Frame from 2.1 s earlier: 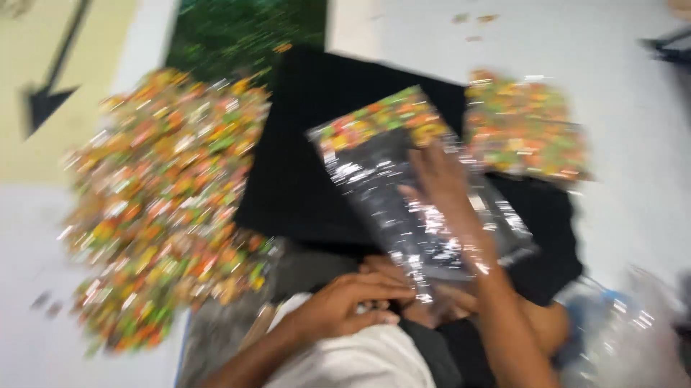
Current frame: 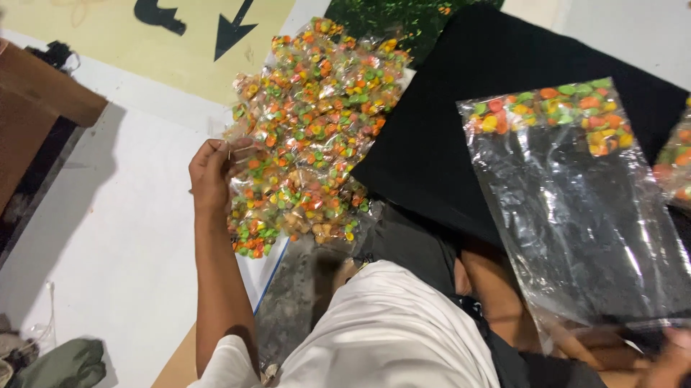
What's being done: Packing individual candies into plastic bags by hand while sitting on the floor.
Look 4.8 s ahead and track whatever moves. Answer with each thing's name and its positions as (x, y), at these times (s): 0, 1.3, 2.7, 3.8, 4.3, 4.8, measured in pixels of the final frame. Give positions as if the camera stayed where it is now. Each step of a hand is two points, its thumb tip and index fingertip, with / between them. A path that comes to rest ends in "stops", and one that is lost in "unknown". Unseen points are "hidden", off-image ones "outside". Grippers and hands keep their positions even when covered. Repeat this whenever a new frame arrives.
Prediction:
large clear plastic bag: (572, 205) (572, 205) (572, 205) (563, 209) (561, 211) (539, 209)
small candy packet: (244, 154) (496, 240) (494, 238) (680, 386) (633, 335) (585, 210)
left hand: (225, 148)/(227, 154) (476, 234)/(476, 234) (483, 255)/(493, 219) (586, 338)/(624, 315) (612, 341)/(616, 339) (615, 384)/(611, 343)
right hand: (666, 337)/(674, 327) (515, 248)/(506, 248) (505, 257)/(535, 225) outside (632, 355)/(643, 348) (585, 248)/(598, 223)

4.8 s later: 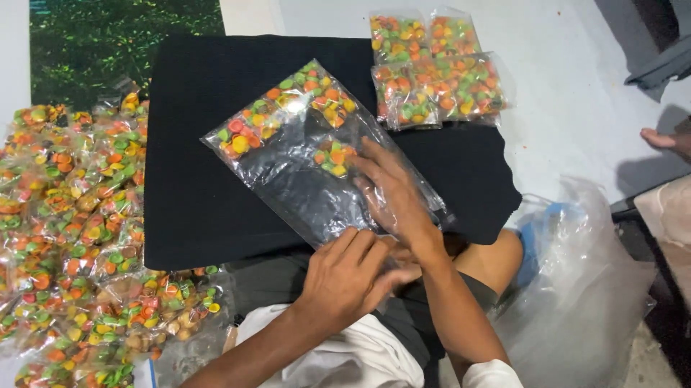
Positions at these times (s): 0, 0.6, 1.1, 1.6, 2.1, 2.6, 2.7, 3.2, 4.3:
large clear plastic bag: (324, 167) (330, 176) (328, 175) (355, 172) (348, 167) stops
small candy packet: (335, 157) (316, 144) (306, 122) (316, 124) stops
small candy packet: hidden hidden hidden hidden hidden hidden hidden (101, 264) (304, 253)
left hand: (407, 279)/(393, 250) (333, 273)/(361, 248) (334, 276)/(364, 251) (280, 276)/(287, 256) (110, 259)/(79, 237) (120, 254)/(111, 245) (113, 249)/(106, 247) (88, 253)/(90, 244) (295, 248)/(299, 236)
right hand: (358, 184)/(352, 160) (328, 195)/(318, 162) (311, 169)/(312, 137) (386, 221)/(379, 182) (488, 215)/(487, 203) (489, 215)/(490, 205) (489, 213)/(491, 204) (483, 219)/(487, 206) (317, 240)/(315, 243)

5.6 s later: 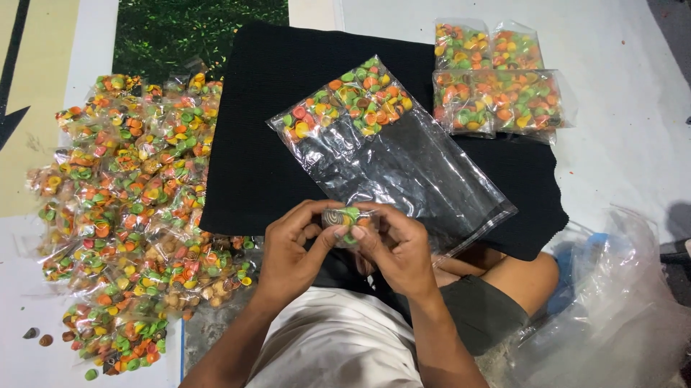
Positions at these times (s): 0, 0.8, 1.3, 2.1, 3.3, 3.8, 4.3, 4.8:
large clear plastic bag: (391, 162) (391, 162) (391, 162) (377, 158) (372, 171) (372, 177) (384, 177) (386, 173)
small candy packet: (345, 224) (348, 210) (363, 229) (506, 247) (366, 172) (344, 149) (333, 134) (330, 137)
left hand: (343, 225)/(344, 203) (348, 233)/(334, 201) (360, 246)/(361, 224) (382, 263)/(386, 251) (389, 323)/(411, 262) (381, 325)/(404, 268) (378, 325)/(405, 278) (253, 255)/(261, 243)
right hand: (352, 231)/(351, 205) (360, 245)/(356, 224) (368, 244)/(371, 215) (519, 260)/(524, 247) (382, 180)/(376, 160) (358, 187)/(351, 158) (350, 178)/(339, 145) (446, 241)/(451, 213)

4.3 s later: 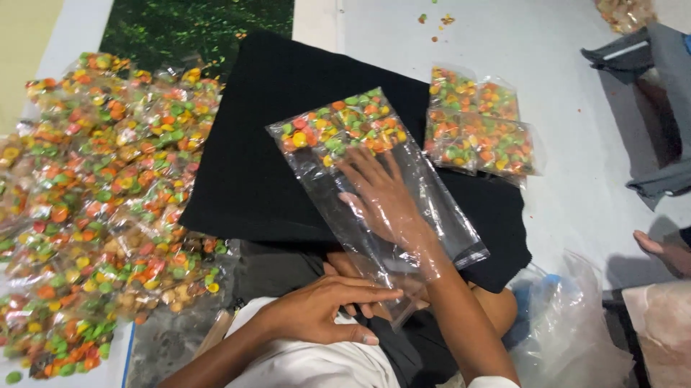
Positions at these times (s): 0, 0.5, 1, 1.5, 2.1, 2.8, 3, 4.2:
small candy packet: hidden hidden hidden (108, 228) (211, 248) (330, 262) (326, 268) (330, 255)
left hand: (368, 345)/(394, 299) (232, 265)/(242, 253) (111, 235)/(101, 222) (103, 214)/(102, 222) (179, 220)/(188, 220) (318, 288)/(313, 278) (312, 280)/(317, 263) (316, 248)/(319, 233)
right hand: (344, 197)/(337, 163) (424, 267)/(432, 240) (459, 262)/(465, 249) (468, 261)/(462, 260) (344, 277)/(353, 239) (328, 271)/(329, 255) (330, 275)/(336, 250) (365, 248)/(345, 233)

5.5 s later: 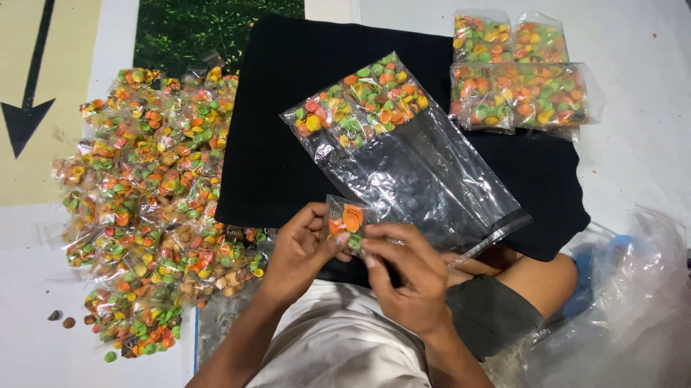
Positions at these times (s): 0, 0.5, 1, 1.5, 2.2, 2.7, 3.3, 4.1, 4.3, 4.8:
large clear plastic bag: (404, 164) (404, 164) (404, 164) (404, 164) (393, 176) (381, 181) (385, 192) (383, 190) (386, 186) (386, 180)
small candy packet: (347, 224) (374, 248) (481, 233) (483, 247) (405, 199) (331, 156) (316, 156) hidden hidden hidden
left hand: (345, 242)/(345, 219) (373, 268)/(375, 247) (359, 262)/(367, 237) (372, 287)/(394, 240) (389, 310)/(402, 251) (369, 316)/(389, 254) (371, 317)/(389, 258) (356, 159)/(350, 112) (365, 165)/(357, 120) (365, 165)/(365, 128)
right hand: (368, 257)/(364, 244) (383, 261)/(394, 222) (503, 244)/(515, 234) (503, 258)/(506, 244) (425, 235)/(417, 201) (349, 182)/(342, 143) (336, 189)/(325, 158) (352, 190)/(355, 150) (351, 187)/(355, 143) (366, 176)/(379, 128)

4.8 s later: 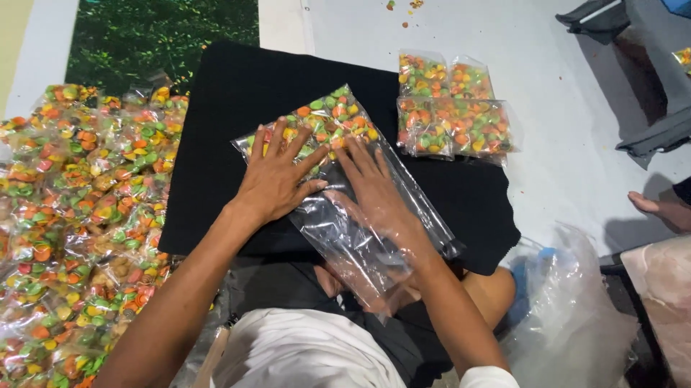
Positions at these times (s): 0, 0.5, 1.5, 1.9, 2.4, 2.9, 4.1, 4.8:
large clear plastic bag: (345, 199) (354, 207) (366, 248) (325, 276) (313, 261) (311, 245) (309, 206) (310, 177)
left hand: (326, 185)/(325, 150) (330, 190)/(331, 153) (309, 253)/(317, 225) (277, 265)/(291, 249) (271, 256)/(276, 243) (249, 231)/(258, 251) (251, 210)/(213, 186) (304, 216)/(287, 175)
right hand: (328, 195)/(338, 150) (348, 207)/(363, 163) (444, 294)/(434, 277) (437, 263)/(441, 244) (361, 263)/(358, 248) (378, 240)/(365, 243) (376, 194)/(402, 182) (340, 218)/(336, 191)

